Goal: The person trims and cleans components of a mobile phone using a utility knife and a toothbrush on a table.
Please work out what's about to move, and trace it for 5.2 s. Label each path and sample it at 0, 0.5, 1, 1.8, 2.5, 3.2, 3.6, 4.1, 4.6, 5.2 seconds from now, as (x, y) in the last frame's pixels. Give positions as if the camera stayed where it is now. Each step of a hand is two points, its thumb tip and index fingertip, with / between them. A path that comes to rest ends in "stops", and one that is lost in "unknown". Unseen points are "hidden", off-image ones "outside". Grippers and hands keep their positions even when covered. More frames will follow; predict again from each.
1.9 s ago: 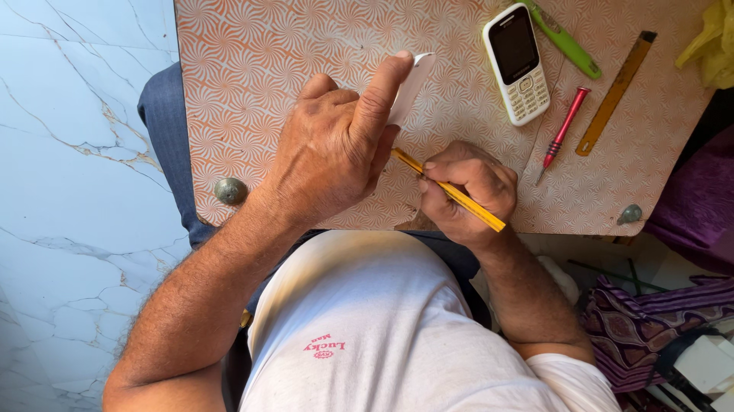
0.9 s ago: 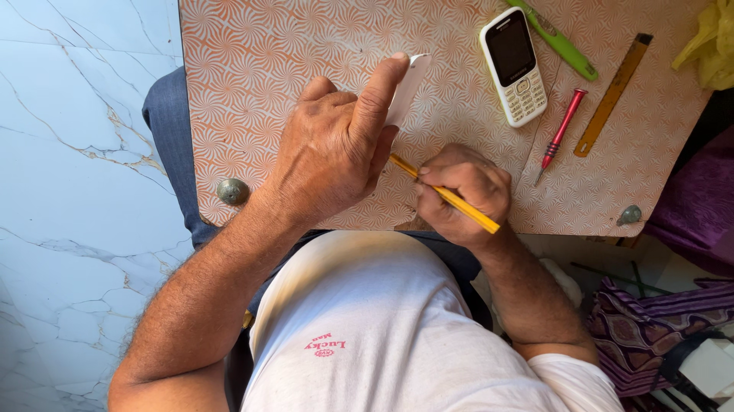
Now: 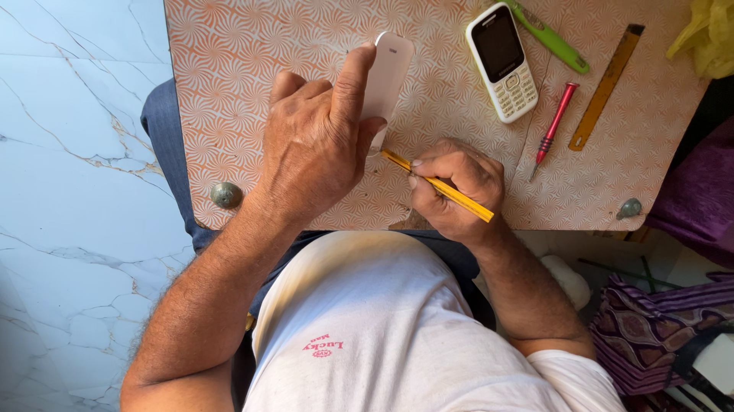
white phone back cover: (382, 89) (384, 88) (384, 91) (384, 91) (384, 91) (385, 91) (386, 90) (383, 90) (375, 80) (336, 87)
yellow utility knife: (437, 185) (440, 182) (434, 183) (431, 182) (433, 180) (433, 180) (433, 184) (427, 184) (432, 139) (432, 139)
green toothbrush: (542, 33) (542, 33) (542, 33) (542, 33) (542, 33) (542, 33) (542, 33) (542, 33) (542, 33) (548, 14)
left hand: (380, 117)/(363, 46) (379, 118)/(364, 46) (382, 122)/(369, 52) (383, 121)/(371, 50) (383, 120)/(371, 52) (383, 121)/(372, 53) (383, 122)/(373, 53) (379, 119)/(370, 53) (356, 100)/(348, 34) (342, 95)/(333, 61)
right hand: (414, 170)/(425, 164) (415, 169)/(427, 162) (411, 169)/(425, 162) (407, 171)/(419, 161) (410, 166)/(423, 160) (409, 167)/(423, 158) (411, 168)/(421, 162) (408, 173)/(421, 166) (471, 126)/(461, 110) (548, 44)/(565, 31)

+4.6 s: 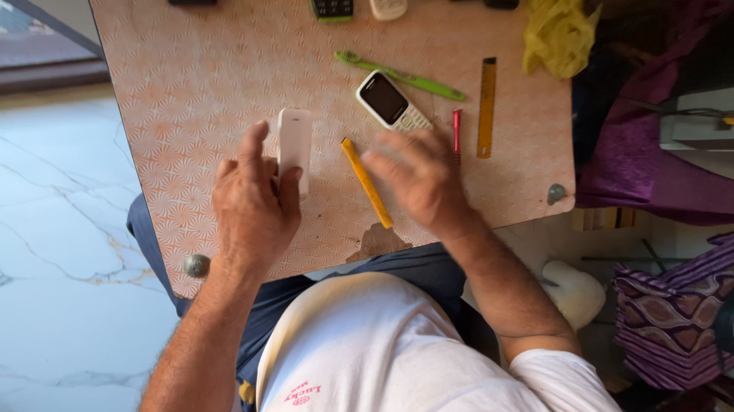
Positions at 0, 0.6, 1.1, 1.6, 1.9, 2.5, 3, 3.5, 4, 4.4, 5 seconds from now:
white phone back cover: (295, 150) (265, 162) (260, 156) (253, 155) (256, 154) (256, 155) (256, 159) (261, 163) (239, 161) stops
yellow utility knife: (366, 182) (366, 182) (395, 144) (406, 151) stops
green toothbrush: (400, 76) (399, 74) (375, 161) (344, 198) (346, 187) (349, 194) (356, 187) (357, 207) (358, 197) (367, 189) (404, 149)
left hand: (288, 167)/(261, 125) (273, 167)/(258, 145) (271, 163)/(248, 153) (270, 163)/(216, 122) (272, 162)/(220, 118) (270, 159)/(218, 123) (266, 157)/(218, 133) (272, 157)/(229, 145) (246, 155)/(214, 146) (254, 156)/(212, 151) (242, 156)/(200, 147)
right hand: (381, 163)/(367, 154) (419, 92)/(425, 81) (386, 179)/(381, 150) (370, 200)/(344, 190) (369, 196)/(346, 187) (370, 199)/(353, 191) (373, 199)/(356, 185) (370, 217)/(356, 203) (374, 212)/(358, 188) (384, 198)/(370, 181) (398, 167)/(406, 146)

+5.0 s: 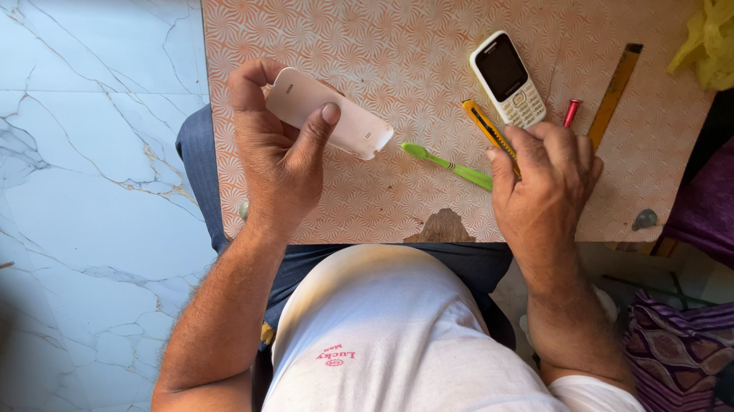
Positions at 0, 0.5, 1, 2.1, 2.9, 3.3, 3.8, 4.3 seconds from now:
white phone back cover: (329, 113) (333, 124) (333, 123) (354, 118) (373, 123) (377, 119) (371, 127) (370, 130)
yellow utility knife: (497, 138) (498, 137) (482, 167) (454, 179) (462, 172) (499, 184) (466, 166) (458, 171)
left hand: (333, 106)/(290, 85) (336, 120)/(295, 99) (336, 120)/(285, 84) (340, 119)/(331, 114) (360, 131)/(362, 110) (352, 146)/(369, 106) (368, 131)/(364, 108) (369, 134)/(363, 112)
right hand: (488, 156)/(508, 136) (500, 154)/(510, 140) (483, 185)/(490, 162) (446, 186)/(443, 163) (461, 174)/(456, 134) (472, 187)/(458, 160) (438, 150)/(452, 139) (430, 151)/(441, 145)

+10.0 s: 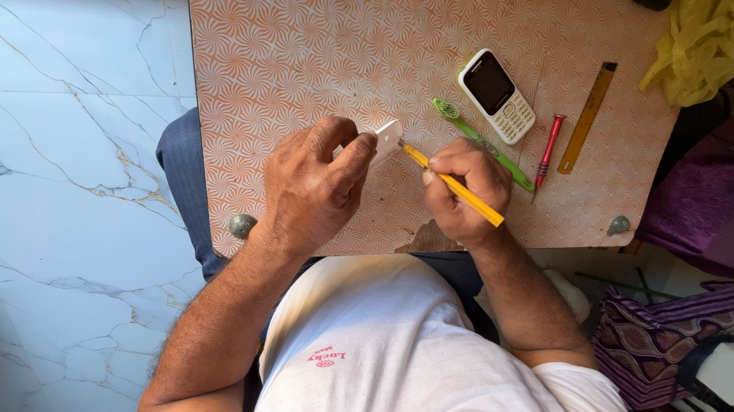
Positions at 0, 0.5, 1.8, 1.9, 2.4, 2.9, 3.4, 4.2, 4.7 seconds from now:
white phone back cover: (378, 144) (379, 145) (376, 149) (378, 149) (377, 149) (349, 147) (336, 136) stops
yellow utility knife: (452, 184) (455, 182) (457, 181) (463, 182) (465, 166) (438, 153) (441, 206) (428, 205) (425, 208)
left hand: (368, 156)/(373, 141) (368, 156)/(373, 141) (372, 153)/(367, 141) (373, 153)/(367, 142) (356, 151)/(370, 131) (363, 165)/(332, 107) (358, 133)/(315, 97) (358, 135)/(317, 111) (361, 135)/(322, 117)
right hand: (429, 168)/(441, 164) (432, 166)/(446, 162) (433, 168)/(448, 162) (436, 167)/(450, 161) (435, 155)/(443, 137) (394, 139)/(418, 127) (427, 199)/(422, 179) (403, 189)/(410, 181) (398, 191)/(406, 184)

